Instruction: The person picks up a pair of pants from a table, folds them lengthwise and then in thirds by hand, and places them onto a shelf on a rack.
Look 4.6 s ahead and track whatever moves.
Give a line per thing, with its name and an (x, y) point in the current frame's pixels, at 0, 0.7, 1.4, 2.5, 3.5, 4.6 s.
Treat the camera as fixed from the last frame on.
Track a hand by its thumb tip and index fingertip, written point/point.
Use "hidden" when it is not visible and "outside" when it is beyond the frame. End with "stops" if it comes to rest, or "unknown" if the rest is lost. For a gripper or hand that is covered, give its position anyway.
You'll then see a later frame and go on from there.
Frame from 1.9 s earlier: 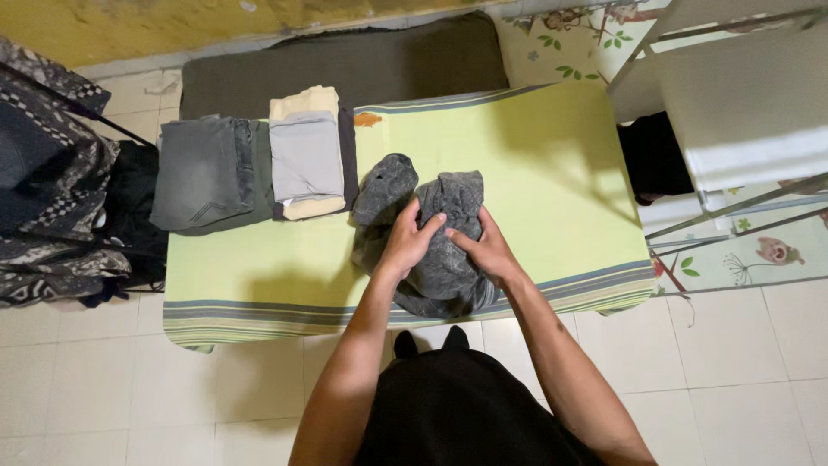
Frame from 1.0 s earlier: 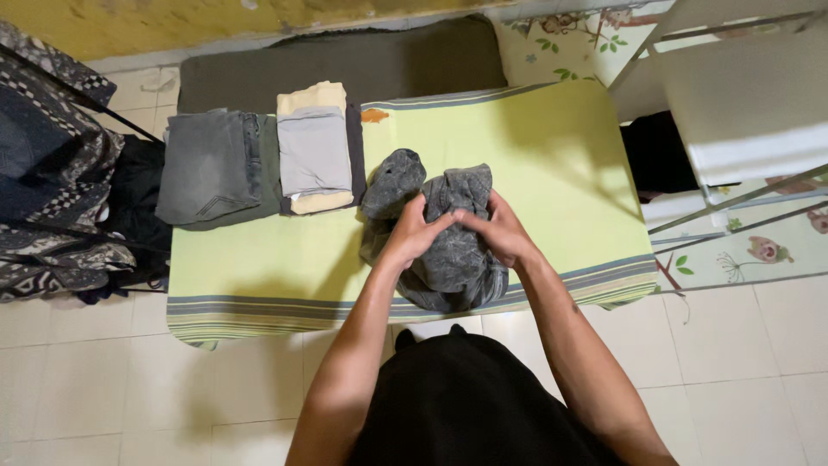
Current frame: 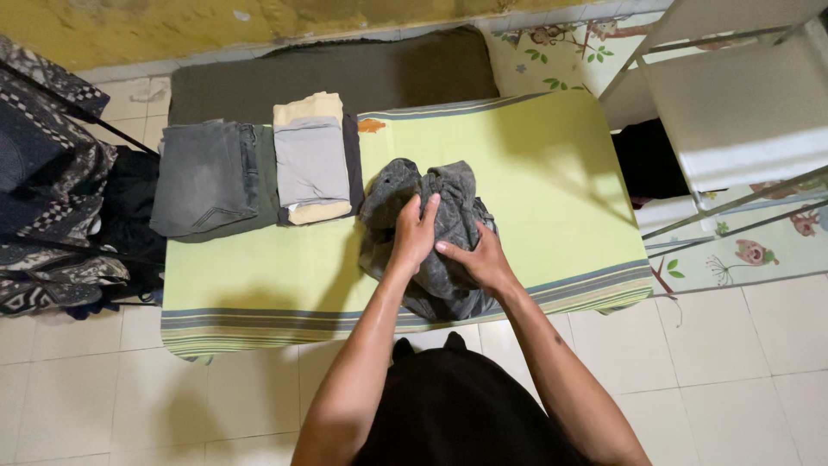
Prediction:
dark gray washed jeans: (435, 243) (444, 240) (445, 236) (441, 236) (444, 234) (454, 237)
left hand: (437, 198)/(430, 212) (459, 216)/(443, 185) (452, 190)/(428, 165) (457, 205)/(451, 197) (447, 186)/(445, 195) (463, 222)/(457, 209)
right hand: (443, 246)/(454, 225) (472, 205)/(473, 185) (470, 208)/(469, 190) (451, 236)/(455, 221) (462, 211)/(462, 211) (471, 216)/(470, 212)

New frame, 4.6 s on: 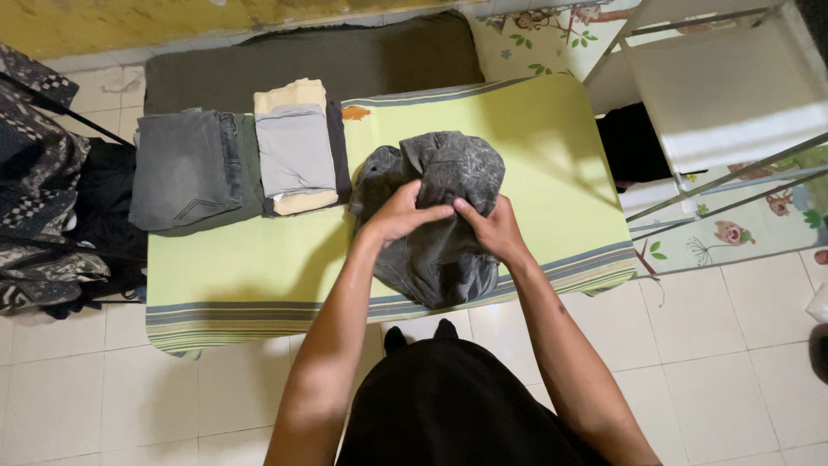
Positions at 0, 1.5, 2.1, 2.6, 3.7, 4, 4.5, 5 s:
dark gray washed jeans: (440, 225) (438, 227) (439, 231) (443, 210) (437, 207) (437, 225) (442, 259) (467, 309)
left hand: (449, 210)/(443, 197) (452, 186)/(451, 159) (447, 174)/(423, 145) (444, 196)/(436, 192) (461, 251)/(420, 195) (423, 200)/(411, 195) (471, 272)/(453, 221) (461, 267)/(458, 259)
right hand: (457, 204)/(455, 199) (459, 180)/(451, 177) (447, 184)/(447, 167) (465, 207)/(476, 176) (474, 171)/(468, 192) (471, 229)/(484, 213) (475, 213)/(482, 211) (496, 262)/(507, 232)

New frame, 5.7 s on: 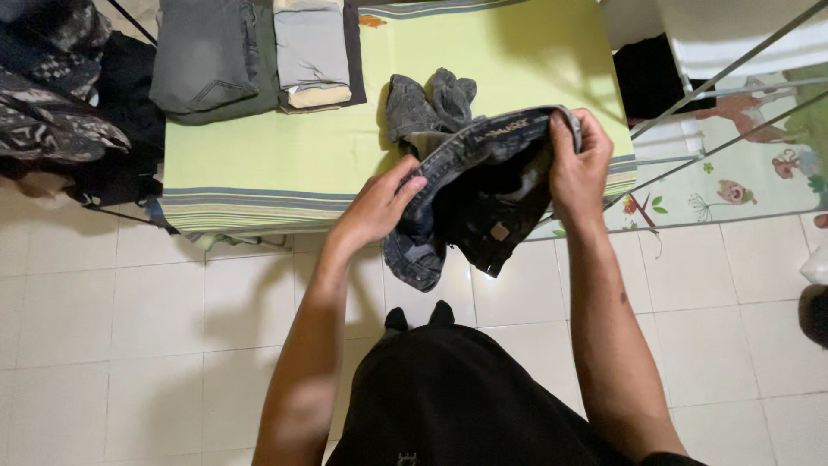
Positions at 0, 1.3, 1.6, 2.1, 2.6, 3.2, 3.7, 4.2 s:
dark gray washed jeans: (463, 184) (453, 277) (487, 286) (481, 224) (482, 241) (459, 248) (449, 279) (433, 275)
left hand: (422, 181)/(416, 176) (405, 295)/(411, 288) (404, 244)/(382, 216) (486, 230)/(448, 189) (494, 231)/(504, 191) (462, 209)/(439, 187) (418, 309)/(409, 250) (405, 269)/(394, 240)
right hand: (554, 116)/(550, 133) (585, 251)/(561, 247) (607, 216)/(577, 203) (502, 234)/(486, 210) (500, 244)/(489, 234) (502, 243)/(487, 218) (498, 299)/(469, 273) (476, 253)/(467, 249)

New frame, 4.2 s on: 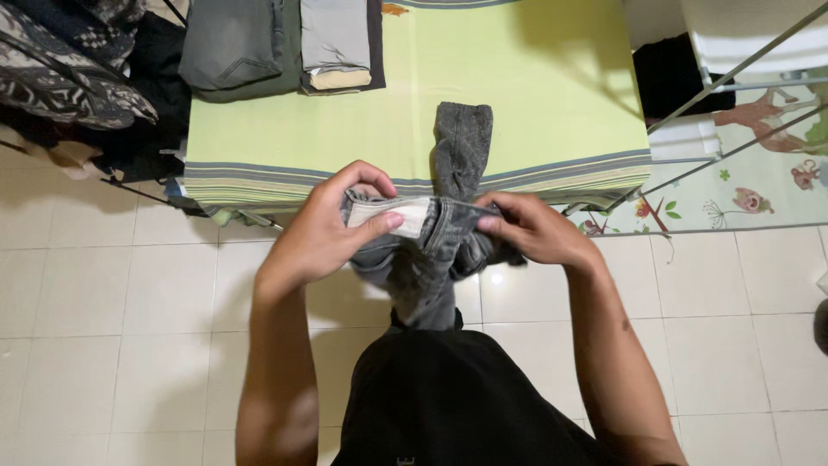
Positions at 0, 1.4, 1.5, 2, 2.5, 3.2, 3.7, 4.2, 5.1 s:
dark gray washed jeans: (433, 239) (425, 242) (426, 226) (439, 217) (445, 220) (450, 67) outside outside (408, 176)
left hand: (405, 225)/(396, 198) (438, 230)/(432, 234) (431, 207)/(423, 209) (431, 195)/(426, 193) (460, 199)/(448, 188) outside unknown
right hand: (477, 224)/(468, 221) (474, 228)/(475, 226) (469, 203)/(479, 205) (457, 204)/(471, 201) (482, 204)/(496, 199) outside outside unknown

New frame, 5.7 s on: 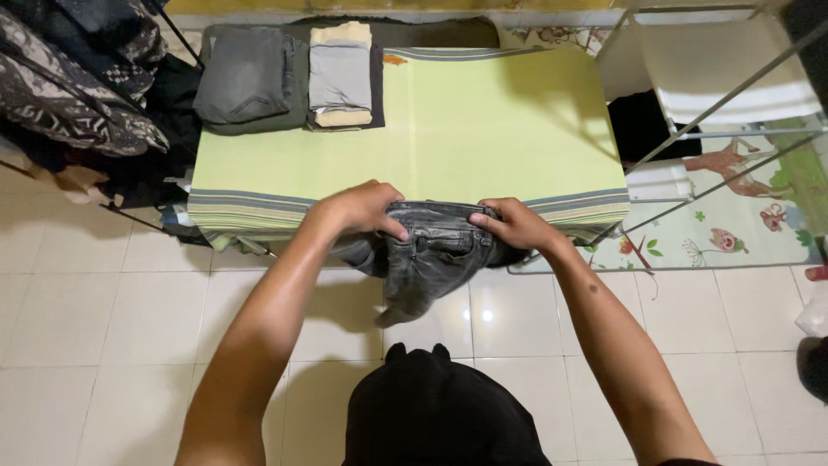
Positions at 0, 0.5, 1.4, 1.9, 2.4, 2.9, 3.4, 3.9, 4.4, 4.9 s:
dark gray washed jeans: (427, 254) (441, 230) (470, 238) (448, 214) (446, 200) (446, 211) (446, 210) (447, 202) (447, 190) (446, 193)
left hand: (407, 237)/(399, 211) (396, 197)/(395, 179) (473, 186)/(454, 172) (414, 151)/(403, 147) (420, 160)/(408, 148) (412, 173)/(396, 156) (407, 177)/(398, 157) (407, 178)/(393, 151) (397, 159)/(383, 137) (389, 163)/(370, 152)
right hand: (472, 221)/(479, 223) (491, 228)/(489, 211) (478, 213)/(467, 188) (518, 182)/(509, 178) (505, 165)/(517, 163) (495, 177)/(504, 173) (501, 179)/(508, 160) (513, 178)/(541, 178) (515, 178)/(532, 169) (520, 177)/(536, 157)

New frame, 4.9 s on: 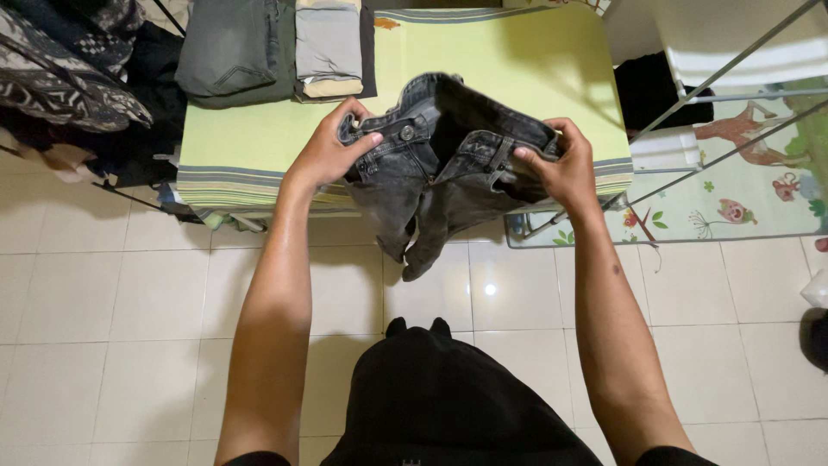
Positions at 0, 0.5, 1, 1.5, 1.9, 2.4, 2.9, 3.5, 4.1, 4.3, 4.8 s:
dark gray washed jeans: (440, 168) (435, 176) (430, 176) (423, 168) (427, 146) (446, 144) (464, 148) (467, 157) (471, 159) (468, 160) (464, 144)
left hand: (380, 136)/(361, 123) (365, 153)/(350, 123) (347, 142)/(338, 123) (329, 123)/(323, 120) (333, 93)/(329, 93) (387, 111)/(384, 120) (465, 117)/(454, 122) (458, 145)/(441, 103) (453, 157)/(448, 116) (450, 145)/(444, 101) (448, 128)/(434, 90)
right hand: (517, 153)/(535, 132) (519, 169)/(550, 122) (558, 132)/(557, 141) (539, 165)/(545, 141) (541, 112)/(548, 112) (520, 113)/(522, 120) (493, 111)/(489, 122) (504, 142)/(507, 128) (541, 141)/(556, 96) (533, 137)/(541, 105) (541, 111)/(545, 84)

